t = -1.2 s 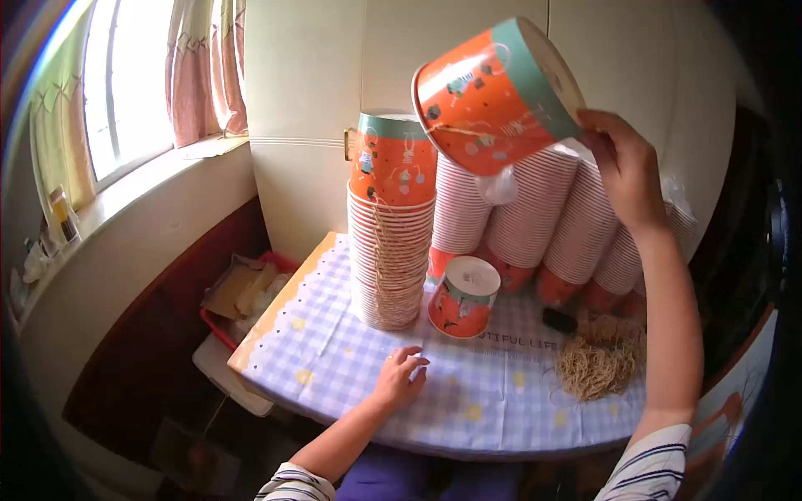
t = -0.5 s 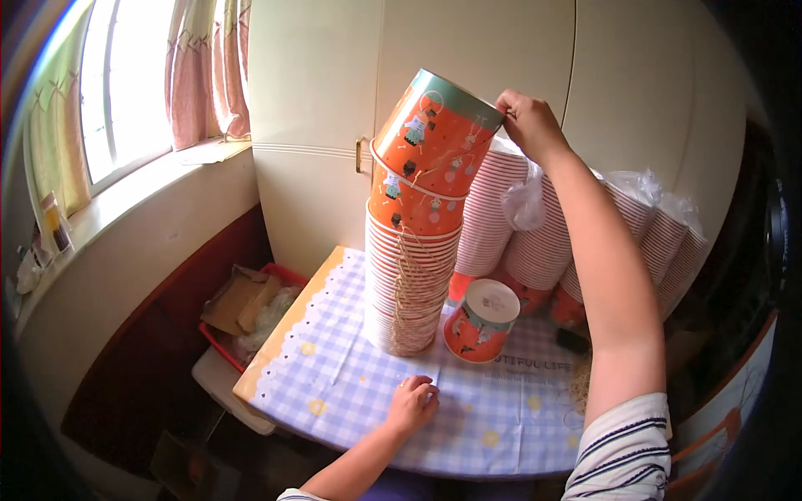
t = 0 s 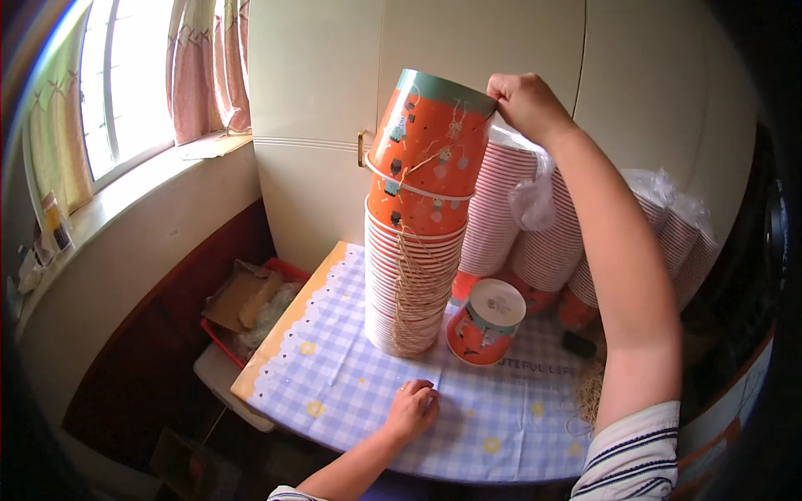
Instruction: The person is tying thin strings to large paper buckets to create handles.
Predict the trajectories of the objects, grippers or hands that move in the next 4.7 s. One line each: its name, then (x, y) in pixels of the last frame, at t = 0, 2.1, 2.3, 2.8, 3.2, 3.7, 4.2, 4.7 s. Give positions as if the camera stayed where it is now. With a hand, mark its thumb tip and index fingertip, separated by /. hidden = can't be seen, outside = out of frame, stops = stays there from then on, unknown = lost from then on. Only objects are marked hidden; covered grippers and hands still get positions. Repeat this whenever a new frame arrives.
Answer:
orange paper bucket with green band: (431, 138) (424, 168) stops
orange paper bucket with green band: (486, 323) (486, 323) (486, 323) (486, 323) (487, 322) (522, 340) (510, 364) (508, 381)
left hand: (435, 401)/(436, 396) (433, 401)/(434, 395) (433, 401)/(435, 396) (435, 400)/(436, 395) (431, 399)/(430, 396) (444, 377)/(439, 374) (487, 355)/(489, 341) (487, 363)/(485, 345)
right hand: (496, 94)/(497, 97) (485, 131)/(478, 127) (490, 137)/(472, 109) (519, 323)/(526, 306) (505, 344)/(518, 322) (558, 361)/(548, 354) (537, 368)/(526, 361) (530, 385)/(530, 378)

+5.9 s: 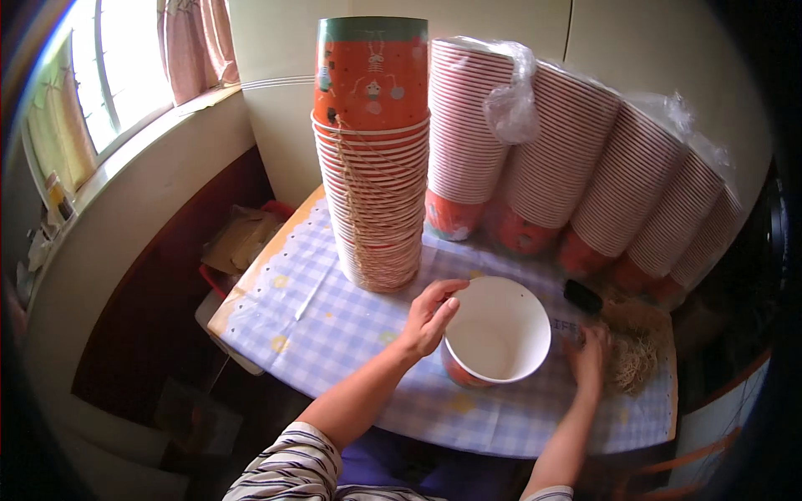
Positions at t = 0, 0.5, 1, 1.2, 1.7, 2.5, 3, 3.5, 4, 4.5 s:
thin tan string: hidden hidden hidden hidden (588, 318) (669, 276) (701, 258) (724, 261) (613, 304) (532, 327)
right hand: (569, 339)/(581, 330) (581, 326)/(584, 326) (567, 346)/(571, 338) (560, 340)/(563, 334) (607, 289)/(603, 288) (715, 162)/(710, 163) (743, 111)/(738, 105) unknown

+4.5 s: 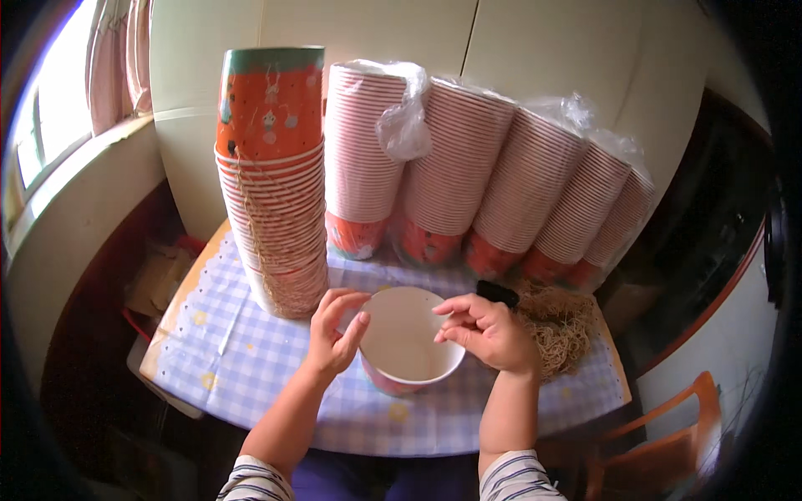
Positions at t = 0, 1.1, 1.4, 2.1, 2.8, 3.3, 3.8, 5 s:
orange paper bucket with green band: (411, 341) (422, 328) stops
left hand: (368, 314)/(365, 297) (427, 320)/(428, 322) (432, 319)/(430, 321) (429, 321)/(428, 319) (433, 347)/(437, 336) (437, 349)/(448, 333) (431, 345)/(440, 337) (437, 346)/(444, 333)
right hand: (447, 333)/(438, 313) (447, 325)/(444, 307) (443, 323)/(444, 309) (444, 326)/(450, 311) (448, 342)/(458, 328) (452, 343)/(462, 331) (445, 343)/(456, 335) (451, 342)/(460, 330)

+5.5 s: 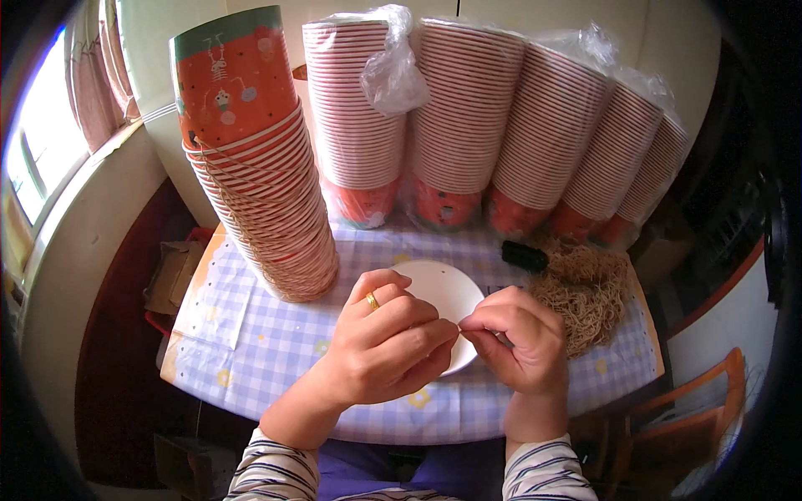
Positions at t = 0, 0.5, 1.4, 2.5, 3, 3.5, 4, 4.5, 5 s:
orange paper bucket with green band: (430, 318) (430, 318) (430, 318) (443, 304) stops
thin tan string: (459, 328) (457, 325) (455, 315) (432, 335) (429, 330) stops
left hand: (444, 337)/(450, 329) (443, 332)/(449, 325) (440, 321)/(447, 314) (394, 328)/(406, 320) (400, 333)/(395, 317) (407, 336)/(402, 325) (411, 337)/(403, 327) unknown
right hand: (463, 335)/(471, 321) (461, 328)/(472, 316) (461, 317)/(466, 307) (442, 337)/(444, 332) (437, 326)/(438, 323) stops

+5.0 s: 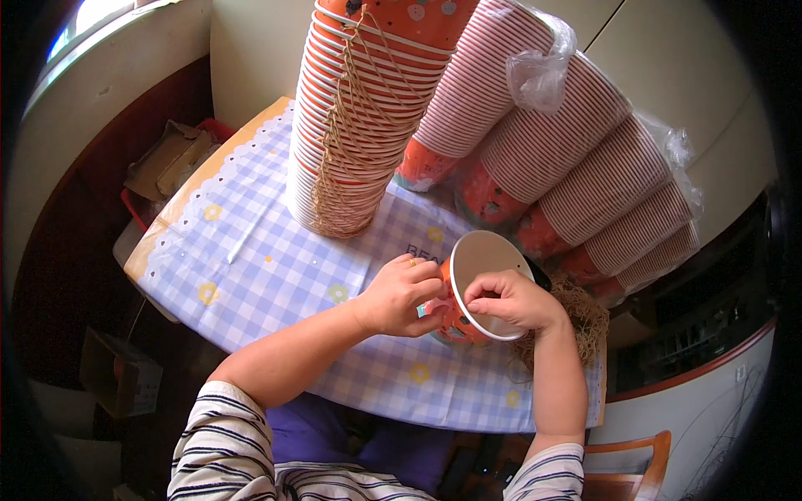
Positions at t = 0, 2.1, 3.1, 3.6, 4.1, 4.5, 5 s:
thin tan string: (467, 309) (481, 318) (439, 324) (439, 325) (442, 318) stops
left hand: (439, 309)/(442, 299) (442, 321)/(439, 315) (415, 341)/(413, 341) (414, 345)/(413, 344) (409, 346)/(407, 344) (410, 335)/(411, 334) (420, 347)/(417, 346)
right hand: (471, 308)/(468, 307) (497, 320)/(497, 307) (419, 347)/(421, 342) (430, 347)/(434, 334) (429, 331)/(426, 329) (434, 336)/(432, 334) (435, 335)/(432, 336)

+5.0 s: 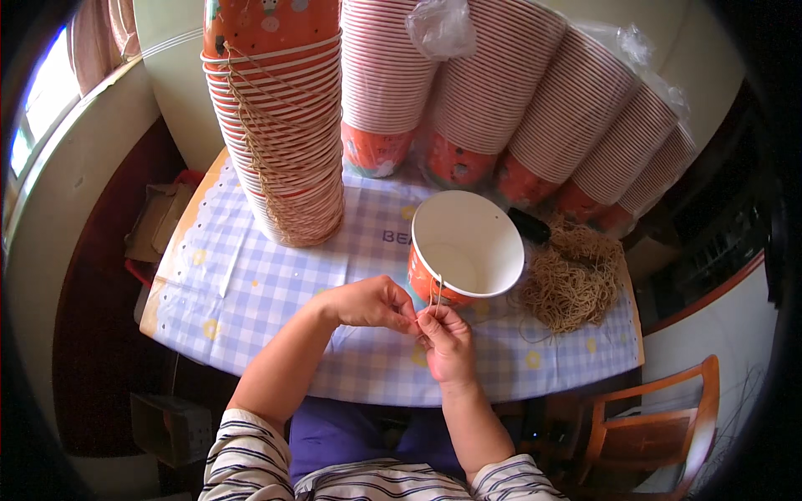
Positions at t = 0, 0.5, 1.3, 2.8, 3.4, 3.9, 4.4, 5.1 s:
thin tan string: (434, 298) (431, 296) (419, 304) (423, 295) (424, 296) (423, 296) (424, 295) (415, 289)
left hand: (413, 331)/(412, 330) (417, 314)/(421, 312) (423, 292)/(423, 301) (425, 286)/(423, 295) (427, 286)/(426, 295) (424, 283)/(423, 293) (421, 282)/(420, 287) (415, 289)/(413, 292)
right hand: (425, 315)/(424, 316) (414, 320)/(412, 319) (396, 326)/(395, 328) (405, 324)/(428, 312) (408, 317)/(425, 305) (414, 317)/(420, 313) (430, 308)/(436, 303) (419, 311)/(419, 306)

